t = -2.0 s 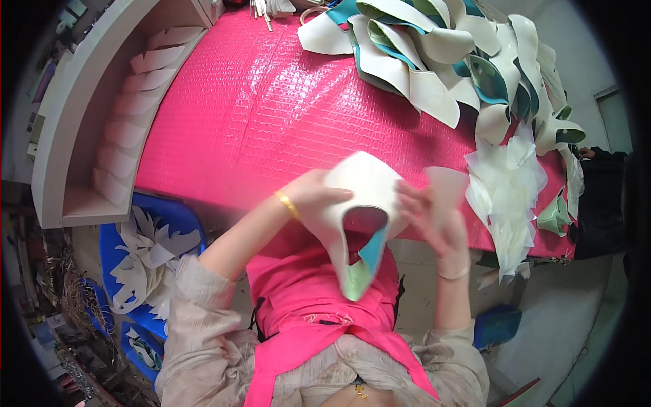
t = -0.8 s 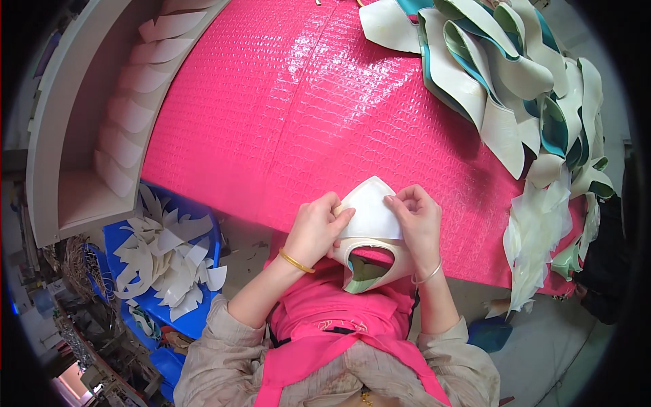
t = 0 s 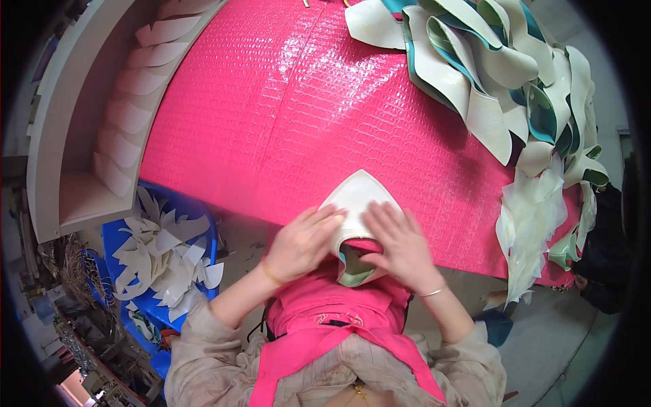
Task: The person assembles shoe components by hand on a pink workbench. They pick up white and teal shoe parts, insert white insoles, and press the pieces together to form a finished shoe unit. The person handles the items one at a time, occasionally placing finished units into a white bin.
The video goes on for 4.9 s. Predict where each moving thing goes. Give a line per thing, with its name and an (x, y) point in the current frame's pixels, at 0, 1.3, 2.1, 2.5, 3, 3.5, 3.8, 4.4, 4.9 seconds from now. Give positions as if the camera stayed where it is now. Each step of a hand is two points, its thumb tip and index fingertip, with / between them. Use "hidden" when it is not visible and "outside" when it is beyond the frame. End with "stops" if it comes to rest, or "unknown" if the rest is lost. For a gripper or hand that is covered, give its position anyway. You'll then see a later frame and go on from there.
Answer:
white shoe upper with teal and green lining: (359, 226) (303, 344) (331, 134) (311, 128) (335, 111) (345, 105) (364, 124) (362, 131) (331, 126)
white triangular toe reinforcement: (359, 201) hidden (327, 78) (314, 78) (342, 76) (355, 82) (385, 106) (373, 109) (364, 59)
left hand: (327, 236)/(342, 214) (259, 360)/(275, 330) (268, 107)/(278, 87) (360, 197)/(366, 176) (313, 235)/(308, 239) (300, 210)/(308, 194) (298, 193)/(297, 177) (300, 181)/(301, 168) (287, 179)/(288, 163)
right hand: (367, 254)/(367, 213) (353, 283)/(327, 247) (376, 90)/(380, 75) (413, 177)/(387, 163) (384, 226)/(378, 222) (346, 236)/(348, 231) (318, 212)/(309, 204) (321, 182)/(326, 175) (322, 165)/(343, 153)

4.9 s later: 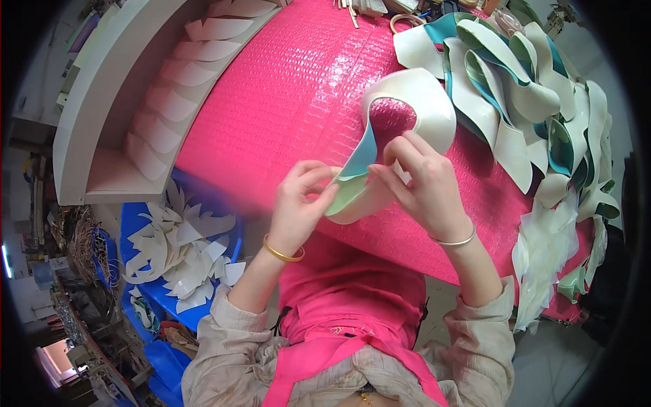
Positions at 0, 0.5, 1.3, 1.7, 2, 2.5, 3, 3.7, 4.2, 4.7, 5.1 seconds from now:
white shoe upper with teal and green lining: (381, 142) (385, 145) (386, 149) (389, 148) (319, 92) (314, 110) (313, 94) (321, 120) (317, 102) (307, 98) (304, 171)
white triangular toe reinforcement: (417, 86) (400, 110) (401, 112) (404, 113) (332, 54) (305, 78) (304, 79) (300, 114) (299, 83) (265, 82) (254, 113)
small dark thread snips: hidden hidden hidden hidden hidden hidden hidden hidden outside (371, 197) (373, 222)
left hand: (332, 186)/(335, 171) (349, 193)/(351, 184) (354, 194)/(359, 184) (356, 190)/(358, 182) (296, 192)/(289, 180) (312, 179)/(339, 148) (336, 139)/(350, 124) (318, 152)/(324, 122) (320, 152)/(333, 134) (307, 176)/(305, 152) (330, 213)/(332, 205)
right hand: (372, 176)/(392, 167) (357, 211)/(370, 192) (373, 194)/(383, 190) (370, 193)/(379, 190) (310, 206)/(319, 191) (426, 38)/(425, 35) outside outside outside (376, 194)/(369, 176) (378, 221)/(382, 218)

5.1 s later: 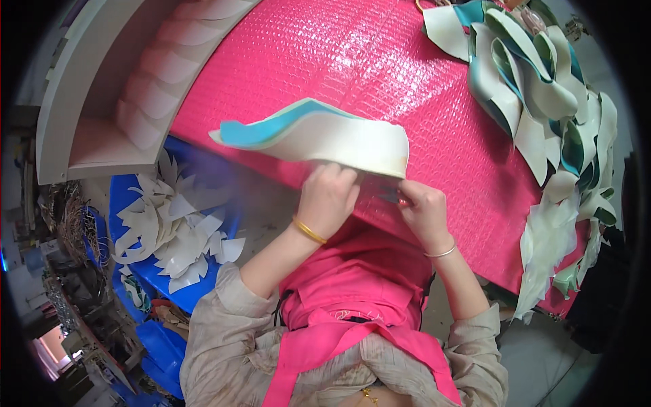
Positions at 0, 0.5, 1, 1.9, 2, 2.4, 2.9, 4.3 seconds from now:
white shoe upper with teal and green lining: (320, 137) (324, 113) (324, 111) (322, 106) (322, 106) (322, 102) (323, 116) (314, 207)
white triangular toe reinforcement: (267, 74) (245, 114) (242, 109) (244, 106) (244, 105) (244, 102) (243, 116) hidden
small dark thread snips: (393, 197) (385, 189) (379, 178) (375, 174) (375, 174) (375, 173) (380, 175) hidden
left hand: (348, 186)/(350, 176) (369, 158)/(356, 147) (365, 155)/(355, 143) (365, 156)/(359, 144) (364, 156)/(357, 144) (360, 157)/(354, 145) (362, 152)/(362, 135) (344, 190)/(355, 169)
right hand: (397, 196)/(403, 194) (383, 197)/(397, 200) (377, 186)/(391, 187) (374, 184)/(389, 186) (375, 183)/(389, 187) (375, 181)/(387, 184) (381, 185)/(392, 176) outside

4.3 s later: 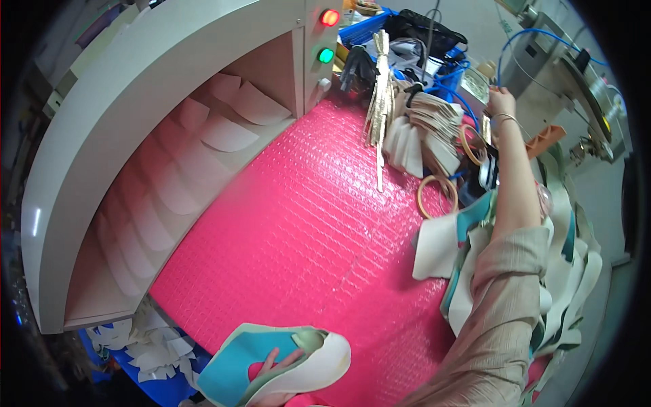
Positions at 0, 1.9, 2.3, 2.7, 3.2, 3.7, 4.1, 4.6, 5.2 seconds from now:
white shoe upper with teal and green lining: (280, 364) (332, 346) stops
white triangular toe reinforcement: hidden (320, 328) (323, 313) stops
left hand: (304, 381)/(317, 368) (234, 287)/(232, 293) (204, 115)/(194, 98) (223, 109)/(222, 98) (220, 114)/(224, 102) (227, 102)/(227, 91) (239, 172)/(240, 161) (160, 270)/(159, 261) (164, 249)/(165, 250)
right hand: (488, 93)/(491, 88) outside/(344, 403) (288, 251)/(295, 247) (260, 131)/(265, 119) (272, 126)/(278, 117) (279, 155)/(268, 147) (293, 156)/(271, 136) (392, 347)/(382, 332) outside/(404, 406)

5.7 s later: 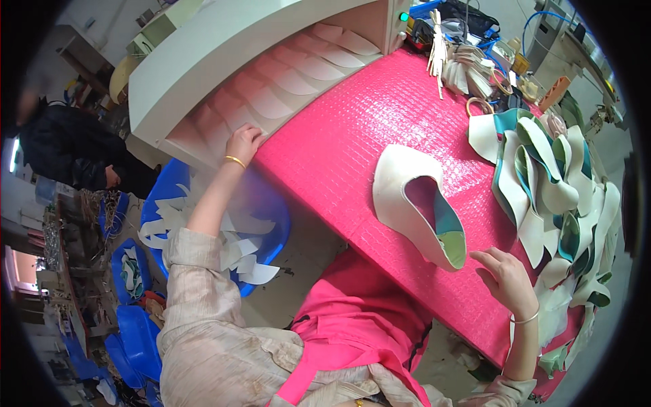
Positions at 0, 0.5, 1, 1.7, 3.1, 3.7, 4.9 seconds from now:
white shoe upper with teal and green lining: (411, 203) (411, 203) (411, 203) (410, 194) (474, 186) (477, 205) (457, 193)
white triangular toe reinforcement: (405, 161) (405, 161) (405, 161) (394, 158) hidden hidden (466, 146)
white curved heel reinforcement: (236, 112) (236, 111) (257, 129) (507, 310) (498, 226) (510, 200) (462, 228)
left hand: (261, 136)/(259, 133) (248, 119)/(245, 119) (252, 107)/(254, 102) (459, 278)/(442, 259) (513, 187)/(503, 199) (533, 149)/(522, 184) (429, 259)/(437, 249)
right hand: (481, 273)/(478, 256) (492, 267)/(489, 248) (336, 155)/(296, 184) (521, 306)/(519, 282) (476, 263)/(516, 236) (480, 230)/(501, 216) (490, 200)/(501, 194)

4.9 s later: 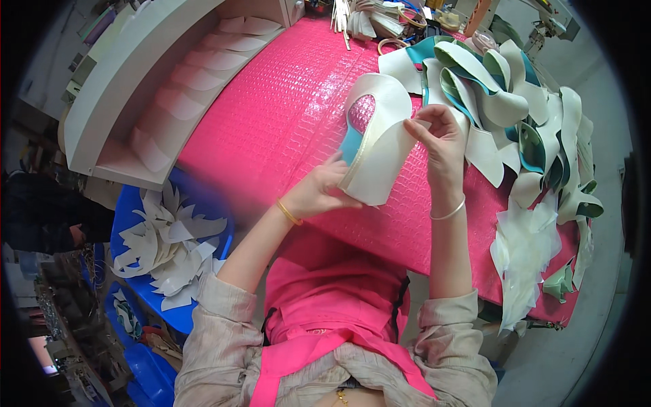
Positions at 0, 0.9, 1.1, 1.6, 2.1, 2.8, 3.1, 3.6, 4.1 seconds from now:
white shoe upper with teal and green lining: (378, 132) (367, 154) (390, 154) (373, 135) (356, 140) (340, 120) (331, 139) (360, 142) (338, 120)
white triangular toe reinforcement: (378, 84) (372, 99) hidden hidden hidden (356, 66) (297, 99) (335, 92) (372, 88)
white curved heel reinforcement: (384, 163) (358, 194) (394, 166) (364, 153) (344, 139) (329, 135) (346, 159) (370, 149) (321, 125)
left hand: (360, 206)/(367, 193) (363, 184)/(352, 135) (368, 203)/(367, 187) (341, 135)/(353, 141) (307, 109)/(333, 115) (301, 114)/(309, 125) (361, 193)/(358, 183) (344, 157)/(365, 157) (307, 146)/(299, 119)
right hand: (407, 124)/(420, 114) (371, 156)/(378, 143) (422, 112)/(419, 114) (413, 90)/(378, 96) (365, 167)/(351, 174) (346, 158)/(342, 176) (382, 139)/(369, 160) (377, 165)/(362, 158) (325, 145)/(326, 132)

